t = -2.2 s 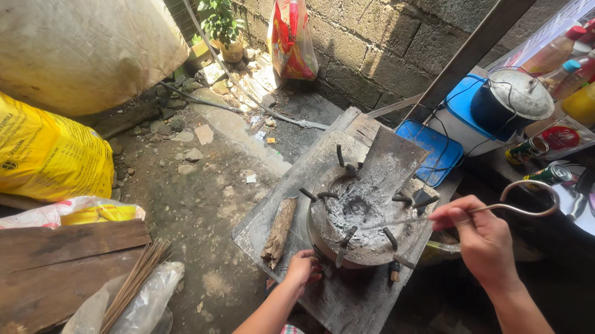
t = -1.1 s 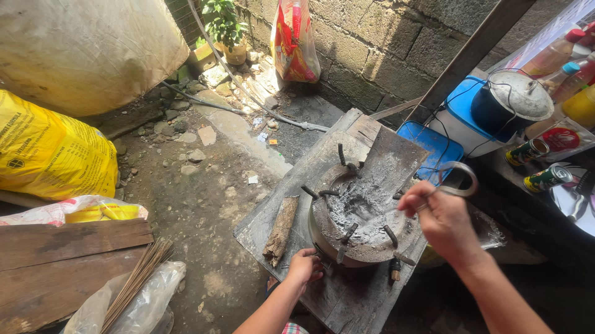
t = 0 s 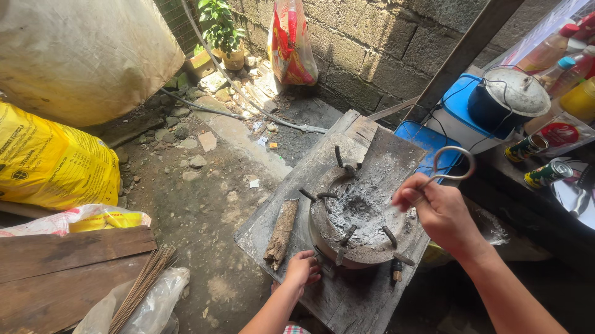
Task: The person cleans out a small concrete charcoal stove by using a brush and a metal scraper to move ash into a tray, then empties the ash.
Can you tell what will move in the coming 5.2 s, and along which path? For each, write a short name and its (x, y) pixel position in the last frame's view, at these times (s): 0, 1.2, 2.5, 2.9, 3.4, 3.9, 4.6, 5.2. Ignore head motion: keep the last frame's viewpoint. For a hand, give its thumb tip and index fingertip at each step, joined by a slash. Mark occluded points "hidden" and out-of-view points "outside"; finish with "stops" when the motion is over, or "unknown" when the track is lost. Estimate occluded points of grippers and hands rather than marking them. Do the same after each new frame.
metal poker rod with loop handle: (420, 188) (398, 186) (400, 184) (397, 183) (399, 187) (417, 176) (408, 182) (417, 180)
right hand: (404, 190)/(400, 200) (385, 187)/(384, 194) (391, 181)/(389, 187) (393, 178)/(393, 183) (393, 183)/(390, 190) (403, 174)/(402, 184) (399, 178)/(397, 186) (410, 177)/(406, 184)

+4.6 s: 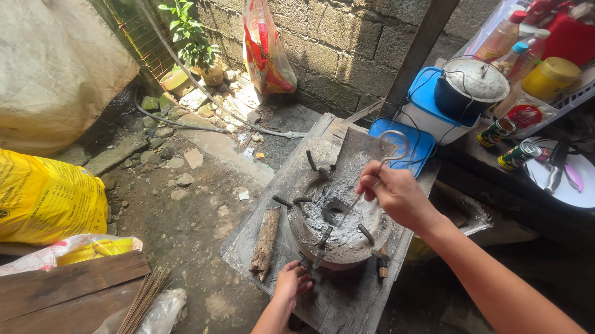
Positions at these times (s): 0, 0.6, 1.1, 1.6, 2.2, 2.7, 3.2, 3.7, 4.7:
metal poker rod with loop handle: (370, 182) (379, 179) (405, 188) (351, 332) (274, 277) (286, 267) (281, 262) stops
metal scraper with wooden handle: (383, 260) (383, 260) (383, 260) (383, 260) (381, 246) (450, 251) (363, 174) (359, 201) (333, 229)
left hand: (301, 269)/(299, 261) (305, 268)/(299, 260) (294, 283)/(287, 274) (327, 290)/(347, 292) (280, 281)/(278, 275) (287, 274)/(281, 263) (292, 276)/(287, 262) (293, 277)/(290, 263) (299, 274)/(297, 261)
right hand: (363, 178)/(363, 187) (374, 177)/(371, 184) (390, 185)/(388, 193) outside (372, 256)/(388, 247) (467, 285)/(465, 271) (375, 194)/(368, 185) (379, 212)/(367, 204) (345, 213)/(338, 217)

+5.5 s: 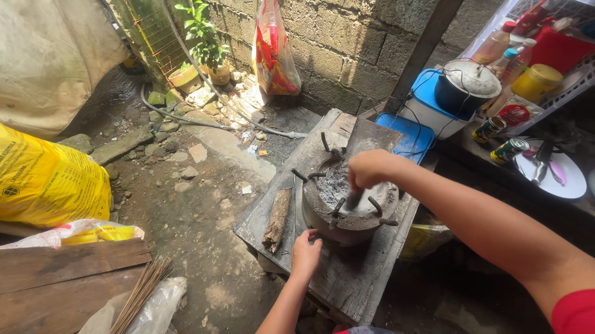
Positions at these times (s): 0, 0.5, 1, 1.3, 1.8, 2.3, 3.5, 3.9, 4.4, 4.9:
metal scraper with wooden handle: (354, 194) (342, 184) (337, 173) (347, 169) (347, 182) (354, 190) (364, 190) (365, 192) (361, 185) (364, 191)
left hand: (319, 240)/(314, 230) (318, 245)/(314, 235) (318, 247)/(313, 237) (317, 249)/(313, 239) (317, 249)/(313, 239) (315, 249)/(311, 241) (310, 247)/(304, 249) (314, 247)/(306, 248) stops
right hand: (366, 182)/(362, 183) (364, 174)/(347, 177) (350, 171)/(344, 171) (360, 164)/(357, 167) (359, 174)/(356, 175) (366, 181)/(365, 180) (375, 181)/(373, 182) (373, 187)/(375, 185) (372, 178)/(372, 177) (371, 181)/(373, 180)

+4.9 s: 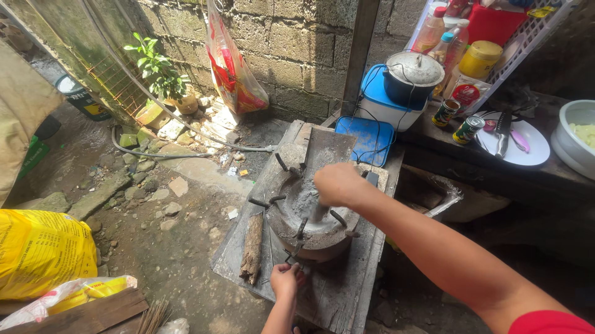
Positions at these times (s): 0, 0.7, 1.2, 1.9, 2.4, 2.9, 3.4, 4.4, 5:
metal scraper with wooden handle: (321, 208) (310, 200) (313, 192) (304, 199) (303, 199) (304, 195) (303, 197) (316, 195) (311, 197)
right hand: (326, 196)/(329, 193) (319, 197)/(318, 192) (304, 185)/(302, 177) (302, 200)/(300, 192) (305, 193)/(303, 185) (307, 192)/(305, 186) (307, 193)/(304, 187) (309, 190)/(308, 186) (302, 191)/(301, 186)

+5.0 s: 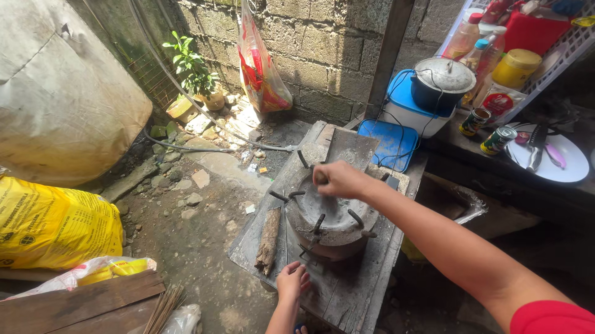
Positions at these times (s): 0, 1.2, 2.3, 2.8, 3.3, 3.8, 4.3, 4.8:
metal scraper with wooden handle: (327, 198) (325, 187) (324, 204) (323, 202) (322, 197) (315, 195) (318, 196) (313, 202)
right hand: (320, 192)/(319, 186) (324, 178)/(321, 172) (321, 189)/(321, 186) (320, 185)/(320, 181) (317, 185)/(317, 180) (316, 186)/(315, 181) stops

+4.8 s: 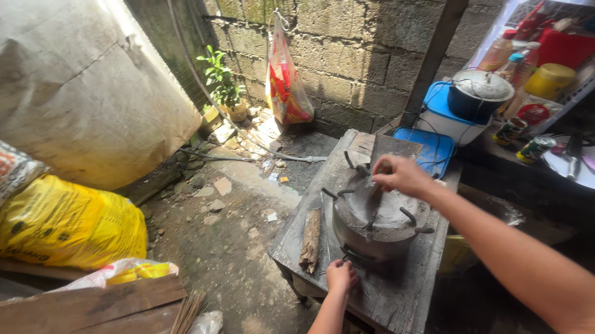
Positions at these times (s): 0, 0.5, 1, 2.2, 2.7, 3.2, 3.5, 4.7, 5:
metal scraper with wooden handle: (376, 193) (383, 194) (384, 193) (381, 195) (386, 192) (385, 185) (386, 199) (379, 201) (388, 204)
right hand: (376, 180)/(377, 177) (380, 192)/(379, 184) (381, 186)/(381, 180) (374, 184)/(375, 180) (381, 181)/(382, 179) (385, 174)/(385, 170) (382, 191)/(381, 186) (377, 195)/(375, 190) (380, 195)/(378, 190)

